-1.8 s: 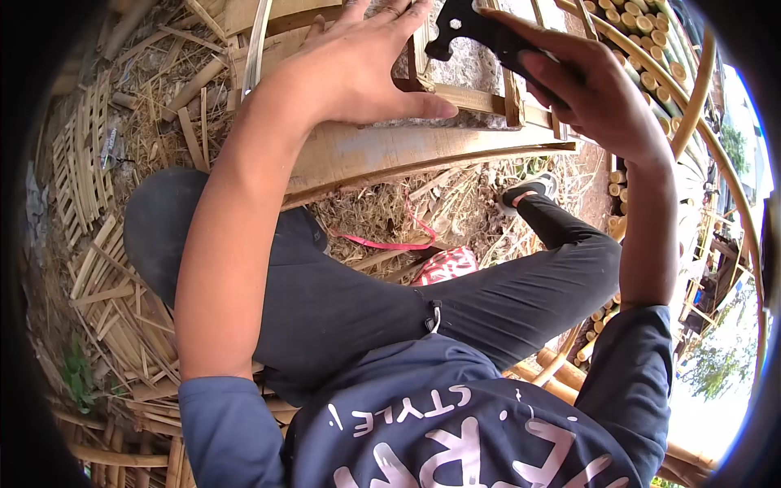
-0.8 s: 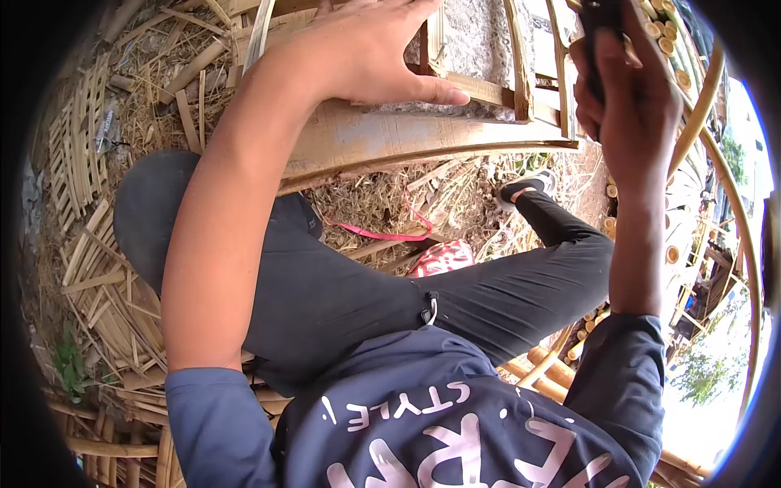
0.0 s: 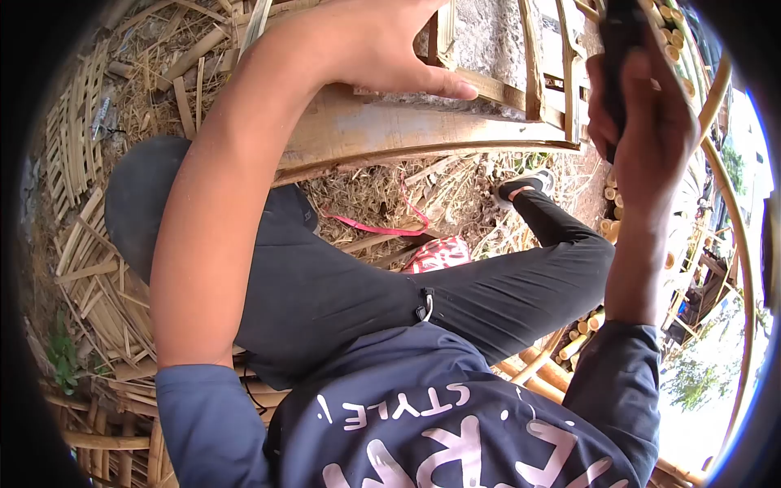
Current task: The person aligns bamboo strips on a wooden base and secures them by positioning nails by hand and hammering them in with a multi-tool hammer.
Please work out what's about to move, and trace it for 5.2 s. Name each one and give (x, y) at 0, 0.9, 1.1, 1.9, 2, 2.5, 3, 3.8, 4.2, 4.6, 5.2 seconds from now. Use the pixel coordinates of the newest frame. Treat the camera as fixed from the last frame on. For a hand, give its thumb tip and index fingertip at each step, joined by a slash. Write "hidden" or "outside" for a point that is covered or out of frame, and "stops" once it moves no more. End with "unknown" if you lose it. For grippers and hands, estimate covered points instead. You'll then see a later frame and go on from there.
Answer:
black multi-tool hammer: (622, 34) (625, 34) (606, 33) (603, 46) (547, 52) (566, 63) (656, 70) (609, 72) (593, 65) (545, 67) (536, 66)
left hand: (489, 128)/outside (487, 125)/outside (468, 112)/outside (480, 131)/outside (491, 140)/outside (467, 124)/outside (479, 144)/outside (470, 125)/outside (463, 137)/outside (452, 131)/outside (445, 130)/outside
right hand: (614, 57)/(596, 15) (636, 45)/(620, 0) (622, 38)/outside (619, 68)/(600, 25) (583, 74)/(571, 27) (577, 87)/(559, 42) (617, 83)/(602, 40) (620, 103)/(616, 55) (617, 91)/(597, 42) (562, 84)/(535, 39) (561, 73)/(523, 40)

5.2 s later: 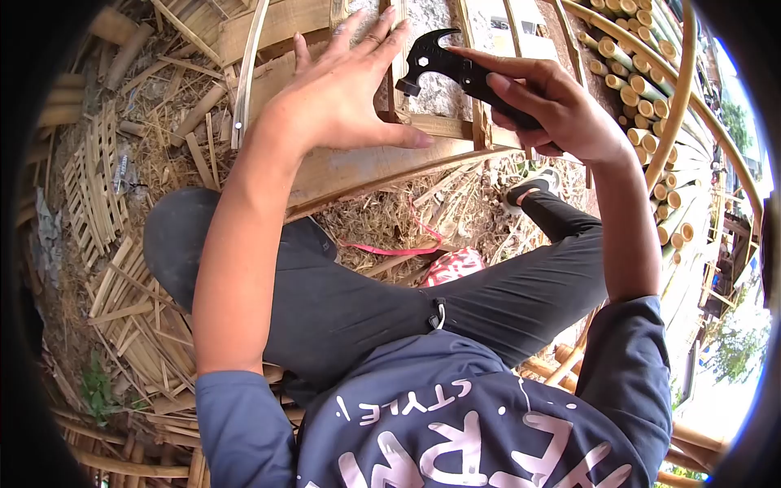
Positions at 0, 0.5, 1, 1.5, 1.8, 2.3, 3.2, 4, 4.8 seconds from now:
black multi-tool hammer: (471, 76) (483, 59) (472, 78) (475, 83) (473, 81) (593, 49) (591, 52) (472, 122) (617, 70)
left hand: (415, 151)/(404, 21) (424, 154)/(392, 20) (448, 167)/(405, 14) unknown
right hand: (491, 75)/(457, 56) (501, 55)/(466, 40) (489, 78)/(459, 57) (490, 94)/(460, 71) (491, 91)/(458, 63) (583, 69)/(587, 6) (570, 78)/(574, 29) (510, 131)/(503, 68) (588, 90)/(581, 47)

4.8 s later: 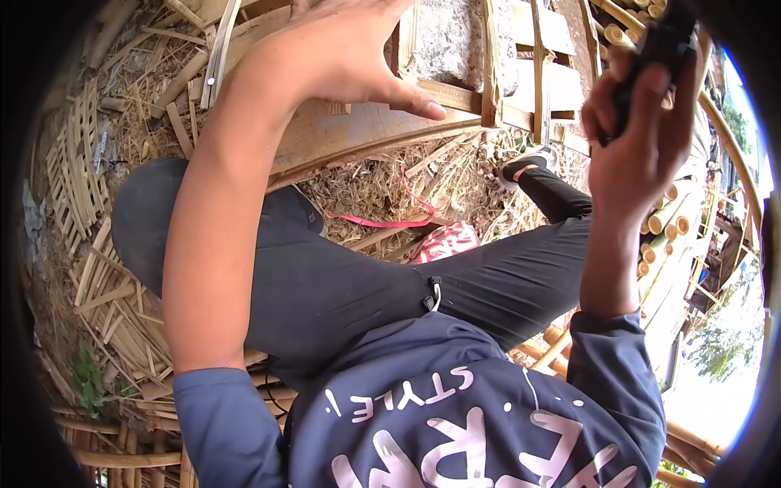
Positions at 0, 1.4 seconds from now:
black multi-tool hammer: (661, 51) (664, 172)
left hand: (440, 131)/outside (418, 123)/outside
right hand: (630, 65)/(622, 20) (657, 180)/(664, 159)

